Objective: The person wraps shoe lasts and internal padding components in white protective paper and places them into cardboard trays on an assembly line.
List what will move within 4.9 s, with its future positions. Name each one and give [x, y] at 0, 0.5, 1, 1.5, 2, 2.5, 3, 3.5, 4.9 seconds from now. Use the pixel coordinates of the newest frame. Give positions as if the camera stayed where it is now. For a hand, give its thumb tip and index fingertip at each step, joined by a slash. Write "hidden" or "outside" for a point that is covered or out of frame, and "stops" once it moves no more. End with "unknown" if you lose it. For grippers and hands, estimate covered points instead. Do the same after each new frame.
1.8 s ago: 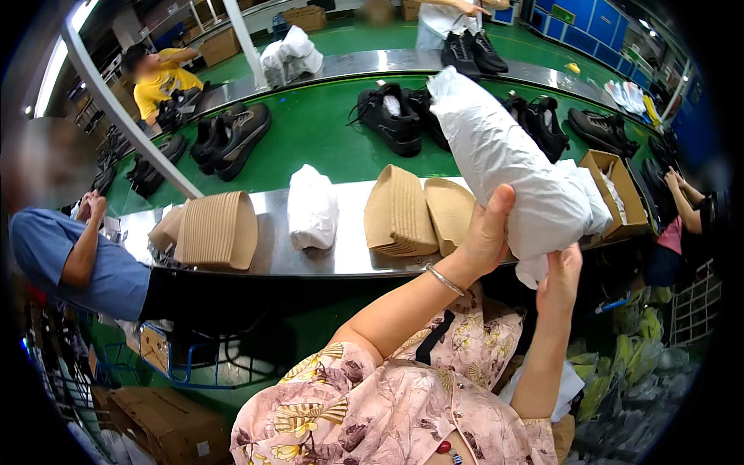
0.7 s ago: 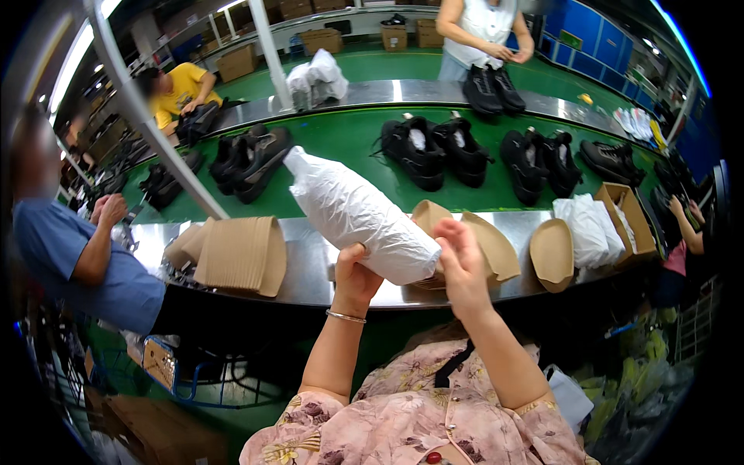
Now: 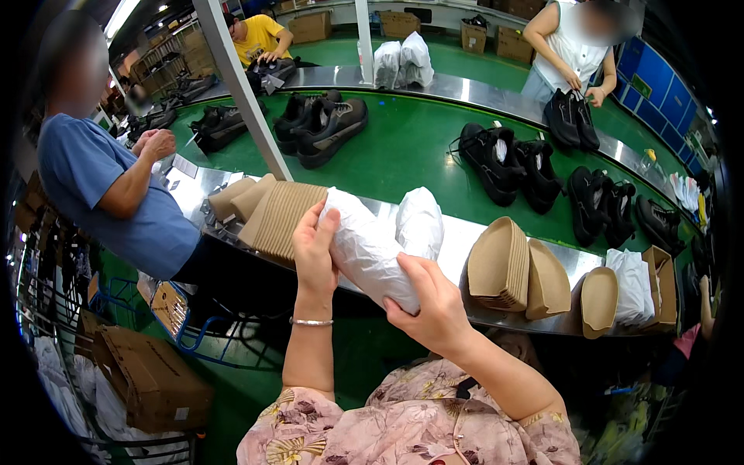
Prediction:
white paper-wrapped shoe form: [370, 250] [362, 215] [359, 208] [359, 208] [359, 208] [359, 208] [359, 208] hidden hidden
brown cardboard shoe form: [337, 233] [337, 233] [341, 230] [345, 232] [351, 236] [378, 182] [504, 295] [573, 385] [570, 397]
white wrapping paper sheet: [557, 442] [557, 442] [557, 442] [557, 442] [557, 442] [557, 442] [557, 442] [557, 442] [585, 428]
left hand: [331, 208]/[341, 200] [287, 219]/[263, 208] [338, 232]/[325, 200] [336, 232]/[325, 205] [334, 228]/[323, 202] [333, 228]/[322, 202] [457, 281]/[477, 278] [568, 364]/[566, 370] [563, 391]/[561, 394]
right hand: [395, 297]/[406, 254] [367, 244]/[374, 222] [349, 212]/[350, 210] [356, 214]/[352, 223] [367, 220]/[363, 225] [422, 176]/[412, 172] [544, 264]/[536, 254] [570, 459]/[570, 454] [559, 440]/[570, 425]

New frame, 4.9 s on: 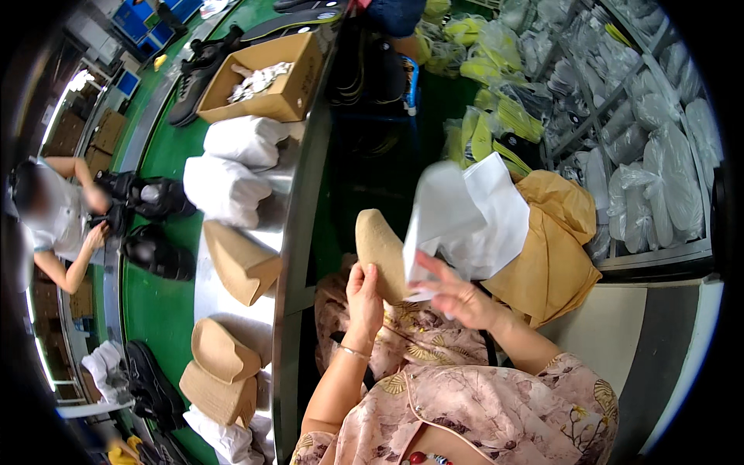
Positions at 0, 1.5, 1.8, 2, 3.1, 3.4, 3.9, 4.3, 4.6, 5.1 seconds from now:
white wrapping paper sheet: [439, 221] [393, 304] [389, 308] [394, 307] [390, 321] [398, 325] [375, 282] [350, 321] [236, 344] [208, 399]
left hand: [370, 268]/[375, 267] [334, 275]/[343, 272] [328, 276]/[340, 272] [321, 282]/[340, 273] [345, 281]/[347, 273] [344, 279]/[355, 275] [386, 286]/[379, 272] [352, 299]/[318, 287] [303, 341]/[283, 297] [218, 408]/[232, 343]
right hand: [434, 306]/[412, 291] [433, 318]/[440, 277] [412, 326]/[407, 292] [392, 303]/[384, 269] [389, 295]/[374, 264] [404, 324]/[380, 273] [406, 290]/[406, 225] [411, 304]/[406, 210] [318, 368]/[293, 274] [237, 354]/[222, 352]

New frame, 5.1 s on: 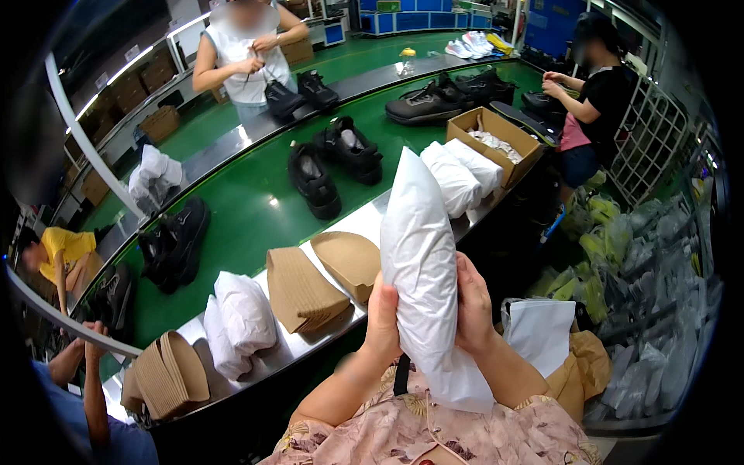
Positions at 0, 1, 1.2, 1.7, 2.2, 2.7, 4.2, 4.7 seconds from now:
white wrapping paper sheet: [421, 267] [205, 285] [205, 287] [192, 291] [186, 305] [206, 340] [215, 332] [215, 332]
brown cardboard shoe form: [188, 366] [188, 366] [188, 366] [188, 366] [188, 366] [188, 366] [190, 356] [165, 336]
left hand: [382, 286]/[417, 261] [188, 309]/[223, 268] [187, 310]/[224, 266] [185, 310]/[211, 269] [181, 326]/[193, 297] [197, 340]/[182, 334] [179, 370]/[168, 357] [152, 376]/[137, 365]
right hand: [465, 260]/[437, 255] [267, 313]/[265, 289] [261, 307]/[258, 302] [251, 274]/[240, 271] [227, 281]/[224, 276] [228, 380]/[219, 338] [187, 354]/[192, 358] [181, 304]/[168, 303]

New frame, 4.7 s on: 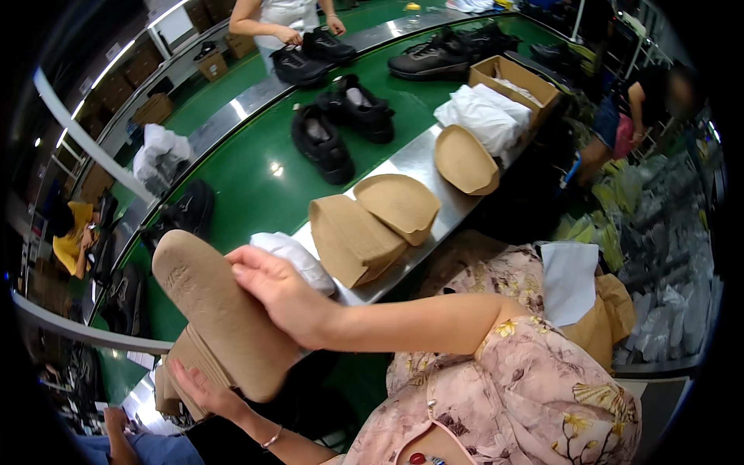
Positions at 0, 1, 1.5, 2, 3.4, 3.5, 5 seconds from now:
brown cardboard shoe form: [221, 314] [506, 266] [514, 257] [528, 251] [516, 212] [516, 214] hidden
white wrapping paper sheet: [568, 281] [568, 281] [574, 268] [577, 274] [585, 206] [581, 211] [570, 237]
left hand: [193, 370]/[173, 362] [493, 254]/[499, 258] [502, 245]/[508, 250] [517, 237]/[522, 244] [511, 250]/[513, 241] [510, 251]/[513, 243] [517, 240]/[514, 237]
right hand: [233, 271]/[215, 273] [545, 277]/[555, 274] [551, 287]/[553, 286] [560, 298]/[561, 295] [523, 238]/[532, 218] [520, 241]/[531, 215] [518, 307]/[516, 282]

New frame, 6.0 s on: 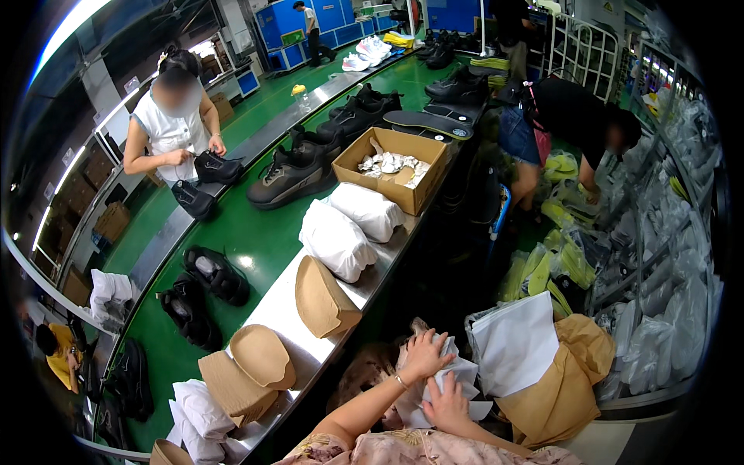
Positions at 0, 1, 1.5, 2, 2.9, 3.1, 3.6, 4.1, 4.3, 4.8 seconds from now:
white wrapping paper sheet: [439, 381] [441, 385] [434, 382] [415, 376] [377, 377] [367, 367] [326, 337] [324, 340] [309, 345] [222, 393]
left hand: [452, 356]/[445, 330] [443, 379]/[411, 362] [441, 380]/[411, 365] [389, 385]/[408, 354] [362, 388]/[377, 354] [343, 360]/[346, 331] [304, 336]/[327, 315] [276, 347]/[310, 315] [263, 356]/[298, 321] [218, 425]/[214, 386]
right hand: [426, 407]/[433, 377] [445, 401]/[446, 402] [448, 378]/[453, 366] [453, 356]/[427, 351] [416, 350]/[421, 333] [398, 408]/[413, 335] [387, 374]/[401, 333] [362, 374]/[366, 360] [350, 377]/[352, 367] [279, 398]/[252, 387]

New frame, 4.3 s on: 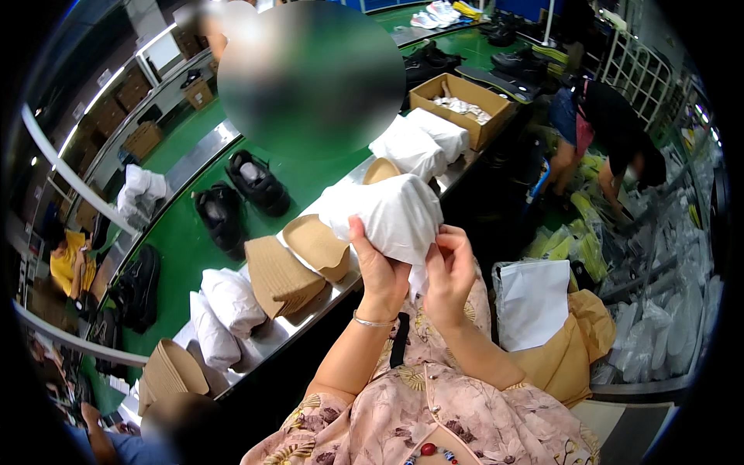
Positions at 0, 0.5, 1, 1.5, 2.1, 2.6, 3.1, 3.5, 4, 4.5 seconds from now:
white wrapping paper sheet: [386, 217] [281, 259] [179, 366] [193, 340] [211, 329] [194, 323] stops
white paper-wrapped shoe form: [407, 148] [407, 148] [407, 148] [407, 148] [407, 148] [407, 148] [407, 148] [407, 148] [402, 154] [375, 109]
left hand: [344, 218]/[378, 196] [271, 292]/[274, 251] [175, 380]/[189, 341] [166, 322]/[174, 313] [193, 323]/[195, 318] [185, 327]/[184, 316] [214, 320]/[203, 304] [303, 268]/[302, 246] [388, 156]/[373, 155] [355, 101]/[368, 110]
right hand: [425, 249]/[430, 237] [370, 244]/[332, 241] [216, 395]/[181, 351] [208, 371]/[198, 336] [215, 372]/[201, 343] [205, 362]/[187, 337] [324, 263]/[323, 247] [398, 180]/[415, 157] [415, 189]/[442, 164] [397, 125]/[410, 122]

